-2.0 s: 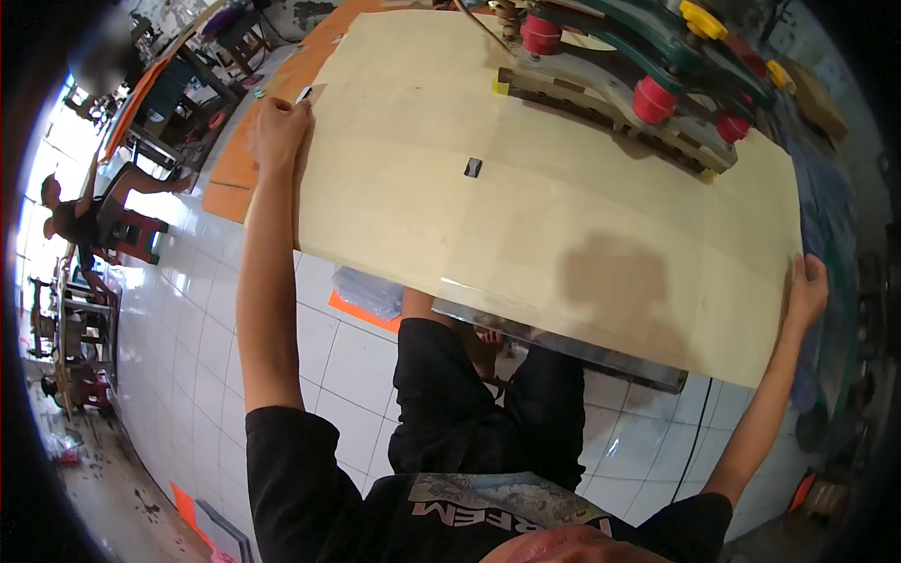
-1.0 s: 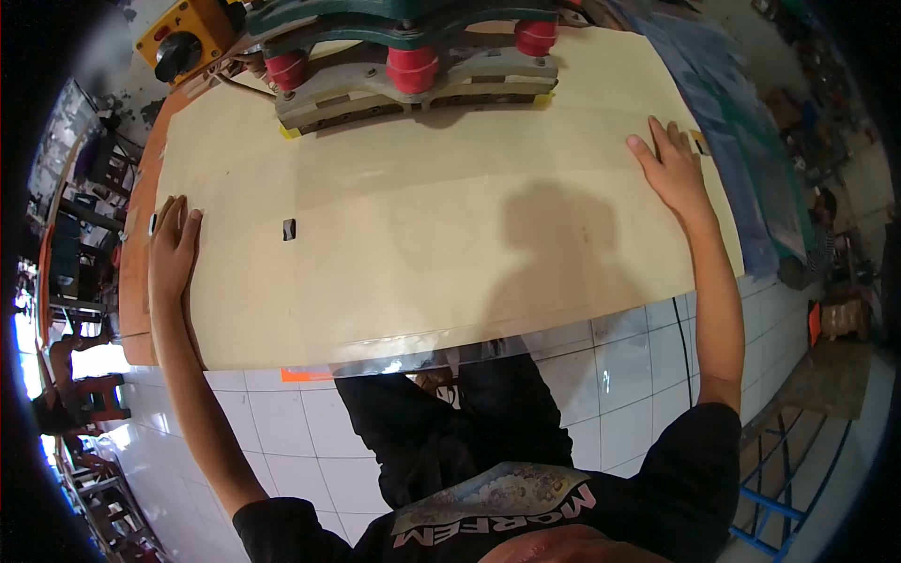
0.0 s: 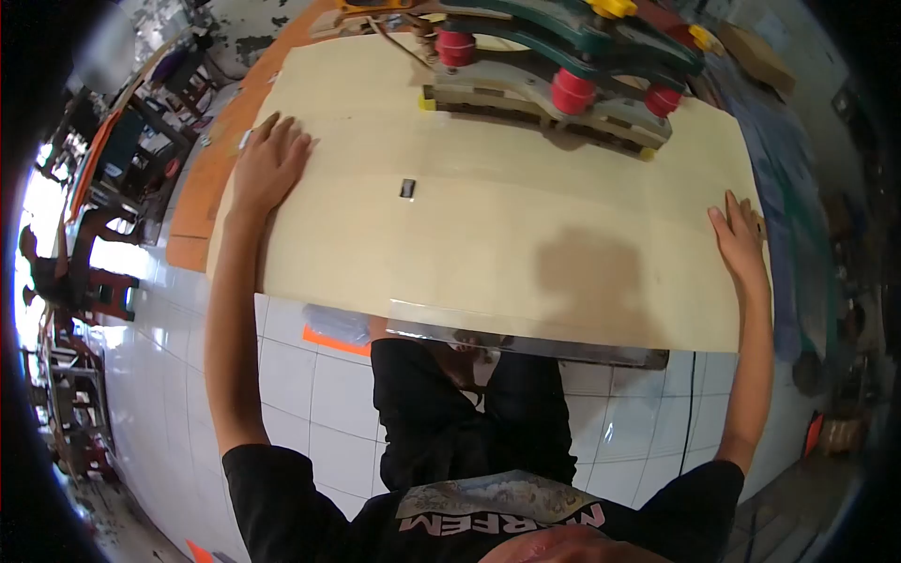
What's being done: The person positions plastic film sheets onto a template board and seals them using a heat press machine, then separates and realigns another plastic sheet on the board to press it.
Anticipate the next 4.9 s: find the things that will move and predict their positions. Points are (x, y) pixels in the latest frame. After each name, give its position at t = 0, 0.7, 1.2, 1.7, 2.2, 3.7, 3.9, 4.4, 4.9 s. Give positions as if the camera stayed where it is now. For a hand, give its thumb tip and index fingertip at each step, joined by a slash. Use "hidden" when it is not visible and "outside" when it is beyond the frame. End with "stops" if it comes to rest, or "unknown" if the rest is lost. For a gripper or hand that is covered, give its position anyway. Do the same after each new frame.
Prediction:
left hand: (303, 137)/(286, 120) (324, 127)/(290, 131) (325, 128)/(283, 122) unknown

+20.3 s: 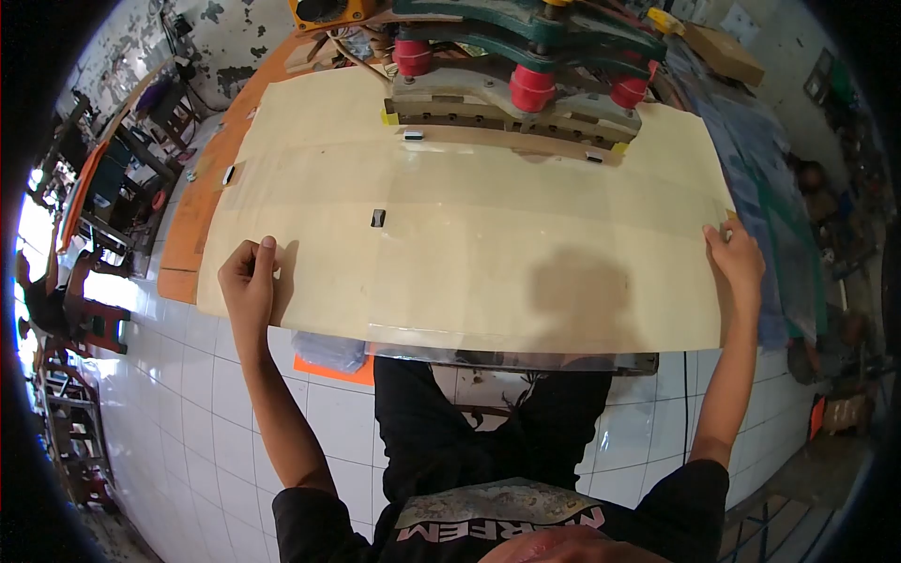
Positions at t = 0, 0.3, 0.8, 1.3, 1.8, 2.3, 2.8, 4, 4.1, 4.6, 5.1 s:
clear plastic film sheet: (493, 238) (491, 239) (492, 239) (493, 240) (492, 238) (489, 241) (490, 251) (484, 263) (484, 263) (481, 264) (479, 278)
right hand: (710, 228)/(728, 228) (707, 227)/(728, 223) (718, 227)/(734, 231) (719, 229)/(731, 232) (723, 227)/(722, 217) (701, 308)/(700, 296) (779, 422)/(789, 408) (635, 212)/(643, 178) (617, 218)/(628, 177) (610, 227)/(623, 208) (668, 218)/(665, 210)

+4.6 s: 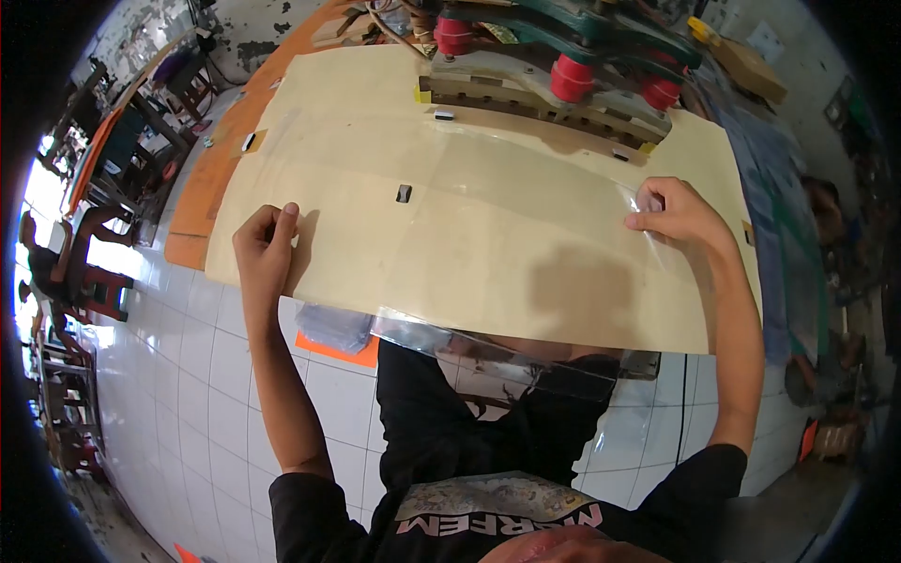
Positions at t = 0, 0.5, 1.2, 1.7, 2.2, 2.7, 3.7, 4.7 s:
clear plastic film sheet: (503, 249) (508, 260) (560, 216) (549, 214) (543, 211) (536, 209) (532, 207) (512, 227)
left hand: (290, 205)/(289, 233) (294, 207)/(292, 231) (478, 133)/(485, 102) (473, 122)/(465, 126) (457, 115)/(455, 118) (459, 120)/(454, 119) (455, 125)/(460, 111) (459, 117)/(461, 111)
right hand: (633, 224)/(646, 207) (695, 218)/(693, 210) (723, 157)/(715, 159) (722, 175)/(718, 184) (736, 180)/(725, 184) (728, 175)/(723, 184) (727, 175)/(722, 184) (506, 122)/(508, 113)

